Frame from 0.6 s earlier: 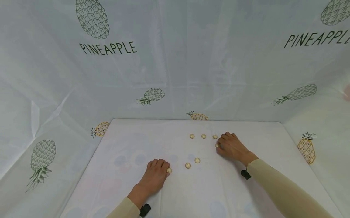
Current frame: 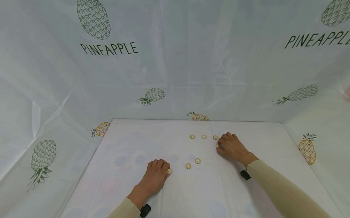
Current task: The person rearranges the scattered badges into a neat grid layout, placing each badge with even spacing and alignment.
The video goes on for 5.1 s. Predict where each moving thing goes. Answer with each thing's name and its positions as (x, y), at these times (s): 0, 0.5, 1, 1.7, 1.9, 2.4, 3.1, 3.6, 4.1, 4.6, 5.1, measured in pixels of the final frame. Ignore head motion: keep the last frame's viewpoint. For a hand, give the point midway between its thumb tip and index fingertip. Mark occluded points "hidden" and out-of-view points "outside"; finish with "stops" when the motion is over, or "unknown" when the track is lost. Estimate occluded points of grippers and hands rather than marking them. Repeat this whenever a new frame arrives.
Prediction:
round gold badge: hidden hidden hidden (255, 171) (255, 171) (255, 171) (255, 171) (249, 170) stops
right hand: (221, 148) (221, 147) (222, 146) (239, 149) (246, 152) (259, 167) (259, 173) (254, 173) (254, 173) (252, 171) (252, 171)

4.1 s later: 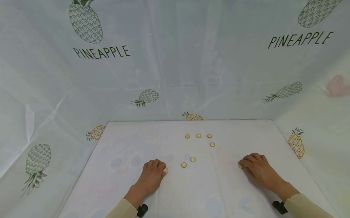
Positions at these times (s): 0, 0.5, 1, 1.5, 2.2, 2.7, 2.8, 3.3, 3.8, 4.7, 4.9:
round gold badge: (241, 165) (240, 164) (239, 163) (239, 163) (233, 158) (224, 152) (223, 151) (210, 145) (200, 144) stops
right hand: (246, 168) (244, 166) (244, 167) (245, 163) (239, 158) (230, 153) (228, 152) (214, 147) (205, 145) stops

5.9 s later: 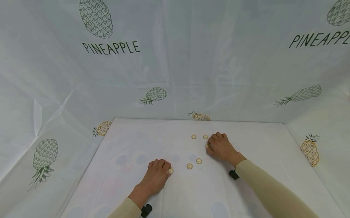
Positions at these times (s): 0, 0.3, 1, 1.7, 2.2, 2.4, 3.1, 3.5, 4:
round gold badge: hidden hidden (263, 178) (264, 176) (258, 173) (256, 173) (252, 171) stops
right hand: (211, 148) (216, 145) (253, 158) (270, 180) (263, 179) (262, 180) (258, 176) stops

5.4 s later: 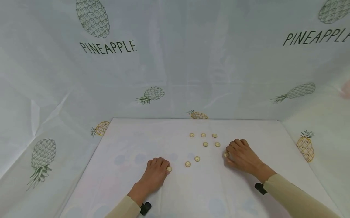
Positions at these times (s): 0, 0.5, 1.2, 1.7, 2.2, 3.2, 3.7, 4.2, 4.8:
round gold badge: (226, 154) (211, 148) (194, 144) stops
right hand: (231, 156) (214, 149) (197, 145) (196, 145) (196, 145) (196, 145) (198, 146) (199, 159) (199, 162)

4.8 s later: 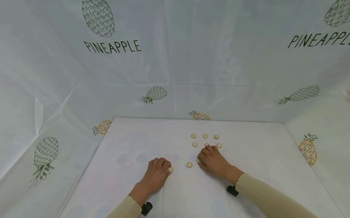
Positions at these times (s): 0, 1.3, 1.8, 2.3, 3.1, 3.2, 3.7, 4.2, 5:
round gold badge: (199, 160) (199, 161) (200, 160) (207, 158) (223, 155) stops
right hand: (200, 163) (202, 164) (203, 161) (212, 159) (228, 157) (227, 157) (226, 158) stops

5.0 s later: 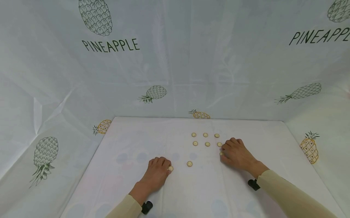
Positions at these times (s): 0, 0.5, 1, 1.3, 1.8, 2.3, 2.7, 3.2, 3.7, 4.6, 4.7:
right hand: (225, 154) (208, 156) (192, 164) (191, 166) (192, 165) (192, 165) (193, 166) (193, 165) (192, 166) (197, 162) (199, 161)

